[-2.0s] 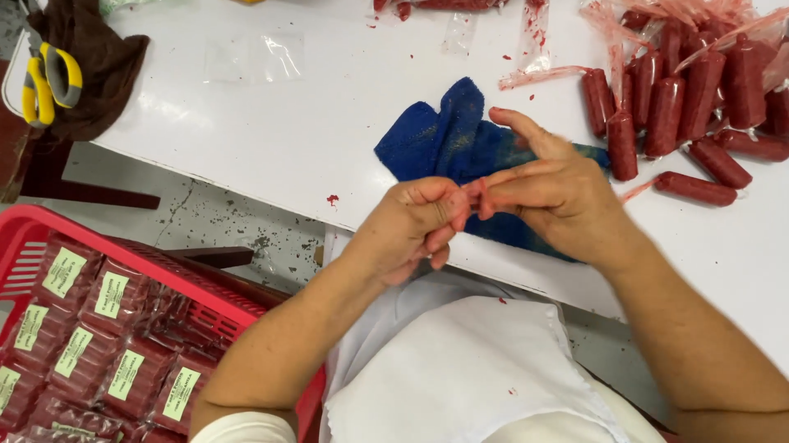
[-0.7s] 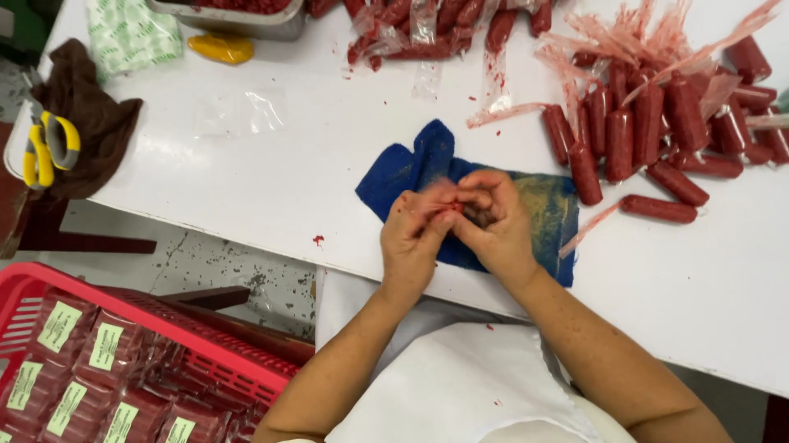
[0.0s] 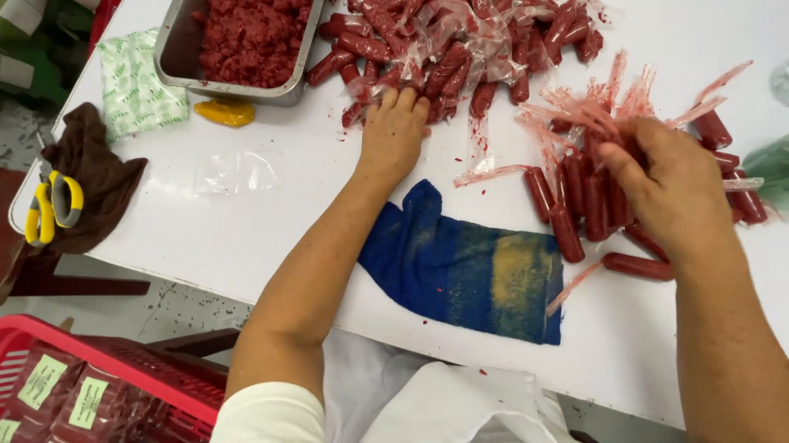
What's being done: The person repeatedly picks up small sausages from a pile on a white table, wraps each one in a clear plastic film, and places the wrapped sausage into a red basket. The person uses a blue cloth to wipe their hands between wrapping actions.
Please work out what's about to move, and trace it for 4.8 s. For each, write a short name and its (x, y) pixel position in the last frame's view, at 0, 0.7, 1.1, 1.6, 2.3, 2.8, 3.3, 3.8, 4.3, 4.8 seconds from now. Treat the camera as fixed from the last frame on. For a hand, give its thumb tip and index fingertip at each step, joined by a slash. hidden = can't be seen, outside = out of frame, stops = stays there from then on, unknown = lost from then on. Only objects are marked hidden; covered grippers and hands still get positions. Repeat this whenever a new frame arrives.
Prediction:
red sausage in clear film: (623, 141) (577, 137) (553, 135) stops
red sausage in clear film: hidden (381, 278) (354, 316) (336, 308) (199, 282) (186, 218) (378, 290) (402, 370) (426, 319) (431, 303)
left hand: (426, 128)/(425, 102) (415, 270)/(400, 282) (404, 299)/(367, 313) (369, 311)/(382, 313) (265, 268)/(282, 267) (221, 210)/(251, 217) (349, 346)/(389, 344) (415, 336)/(432, 336) (433, 297)/(428, 318) (455, 318)/(426, 312)
right hand: (607, 149)/(616, 130) (552, 167)/(540, 131) (419, 272)/(416, 288) (390, 255)/(410, 262) (237, 16)/(246, 2) (271, 230)/(278, 247) (381, 330)/(377, 328) (438, 330)/(436, 325) (464, 300)/(447, 312) (437, 287)/(439, 279)

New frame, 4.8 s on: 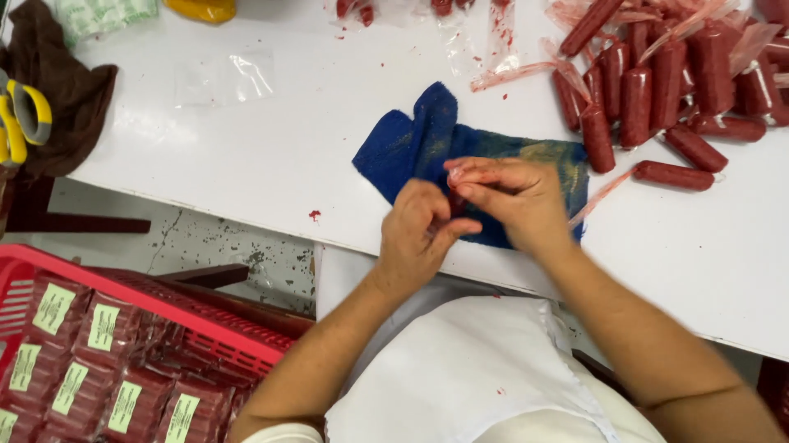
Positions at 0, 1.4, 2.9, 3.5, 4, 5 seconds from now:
red sausage in clear film: (455, 199) outside outside stops
red sausage in clear film: hidden hidden (430, 217) (388, 195) (301, 197) (439, 192)
left hand: (476, 223)/(444, 219) outside (443, 227)/(411, 242) (383, 224)/(365, 116) (255, 158)/(276, 166) (365, 256)/(407, 278)
right hand: (455, 193)/(457, 184) outside (479, 204)/(459, 215) (397, 169)/(398, 177) outside (400, 235)/(402, 239)

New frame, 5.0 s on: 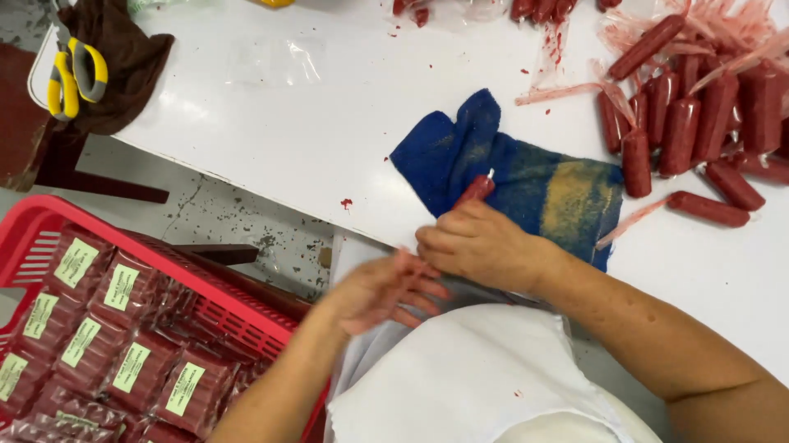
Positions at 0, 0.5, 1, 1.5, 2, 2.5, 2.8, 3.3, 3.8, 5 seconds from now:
red sausage in clear film: (472, 197) (461, 271) (488, 208) (486, 218) (498, 209) (765, 108) outside stops
red sausage in clear film: hidden hidden hidden hidden hidden outside (527, 141) (476, 183) (457, 207) (320, 42)
left hand: (402, 248)/(437, 276) (470, 253)/(485, 253) (495, 222)/(489, 244) (536, 234)/(504, 219) (544, 205)/(537, 218) outside (557, 147)/(571, 121) (502, 199)/(472, 210) (462, 223)/(481, 222) (296, 4)/(322, 15)
right hand: (438, 232)/(439, 237) (504, 251)/(509, 245) (528, 211)/(507, 224) (519, 214)/(520, 206) (518, 217)/(508, 213) (771, 90)/outside (632, 61)/(598, 31) (527, 183)/(510, 165) (516, 163)/(510, 182) (336, 46)/(307, 50)

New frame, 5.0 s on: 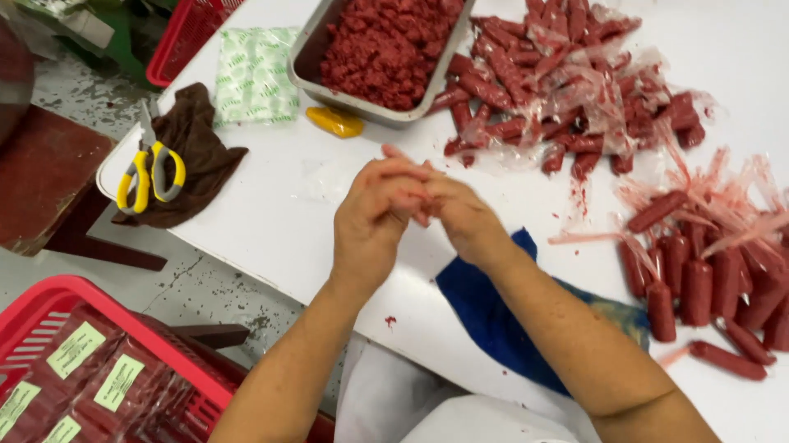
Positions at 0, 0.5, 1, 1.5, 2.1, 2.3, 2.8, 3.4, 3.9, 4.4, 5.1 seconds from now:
red sausage in clear film: (413, 203) (527, 336) outside (549, 368) (541, 331) (569, 343) (784, 275) (759, 280) stops
red sausage in clear film: hidden hidden hidden hidden hidden hidden (572, 132) (547, 288) (537, 303) (551, 336) (522, 340)
left hand: (418, 191)/(432, 196) (372, 353)/(374, 276) (525, 420)/(529, 411) (556, 371)/(555, 361) (564, 341)/(565, 325) (612, 348)/(616, 355) (600, 174)/(586, 137) (562, 306)/(551, 276) (547, 320)/(544, 294) (592, 336)/(569, 242) (429, 182)/(428, 159)
right hand: (426, 207)/(402, 209) (513, 346)/(511, 343) outside (572, 377)/(571, 396) (548, 342)/(572, 320) (572, 348)/(570, 340) (783, 270)/outside (664, 295)/(644, 248) (638, 299)/(612, 252) (549, 275)/(544, 291) (546, 310)/(553, 323)

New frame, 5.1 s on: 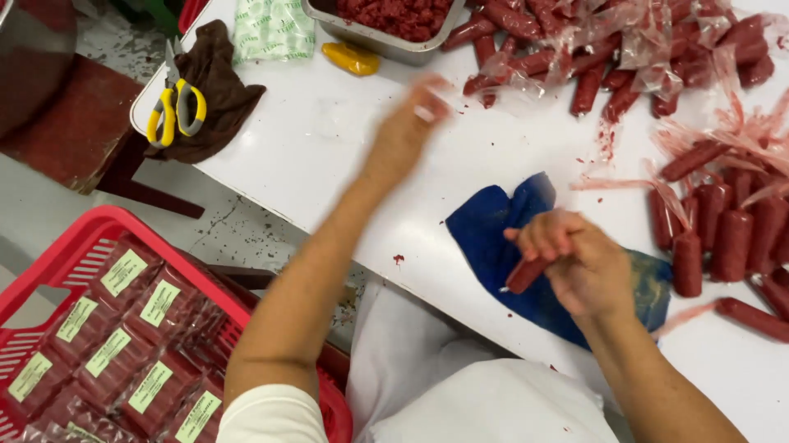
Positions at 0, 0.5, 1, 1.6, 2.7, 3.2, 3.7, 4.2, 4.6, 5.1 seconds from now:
yellow plastic piece: (351, 58) (437, 112) (472, 182) (418, 92) stops
red sausage in clear film: (528, 271) (552, 216) (580, 226) (543, 351) (568, 282) (612, 272) outside (685, 177) stops
red sausage in clear film: hidden hidden hidden hidden hidden (691, 99) (649, 97) (634, 260) (588, 269) (527, 262)
left hand: (443, 110)/(444, 87) (449, 120)/(435, 95) (507, 203)/(471, 125) (546, 370)/(528, 368) (615, 317)/(592, 278) (676, 279)/(673, 272) (638, 130)/(630, 126) (623, 183)/(629, 156) (590, 277)/(581, 270) (547, 286)/(548, 258)
right hand: (556, 241)/(562, 254) (602, 184)/(615, 187) (639, 208)/(649, 207) (589, 388)/(584, 400) (608, 299)/(597, 302) (637, 263)/(625, 242) outside (698, 170)/(667, 178) (645, 288)/(619, 226) (565, 252)/(570, 266)

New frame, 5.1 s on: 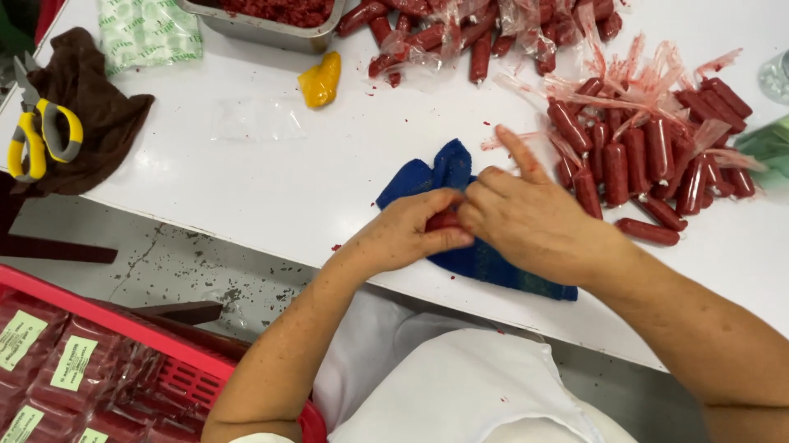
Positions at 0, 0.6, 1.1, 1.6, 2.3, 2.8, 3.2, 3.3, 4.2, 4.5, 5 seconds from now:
red sausage in clear film: (444, 220) (379, 174) (291, 143) (391, 223) (464, 276) (495, 245) (484, 242) (484, 228) (675, 97) (639, 44) (639, 44)
red sausage in clear film: outside outside outside hidden hidden hidden hidden hidden outside (436, 108) (466, 248)
left hand: (469, 240)/(467, 215) (407, 178)/(402, 133) (321, 129)/(320, 140) (414, 222)/(423, 219) (485, 269)/(493, 281) (514, 280)/(501, 225) (509, 265)/(472, 248) (479, 227)/(456, 195) (397, 8)/outside (467, 68)/(478, 71) (486, 221)/(507, 241)
right hand: (479, 205)/(485, 218) (411, 156)/(395, 160) (286, 47)/(253, 59) (459, 190)/(460, 201) (502, 259)/(502, 247) (505, 256)/(496, 261) (482, 233)/(488, 225) (478, 227)/(486, 218) (665, 119)/(682, 61) (480, 185)/(484, 133) (567, 238)/(517, 149)

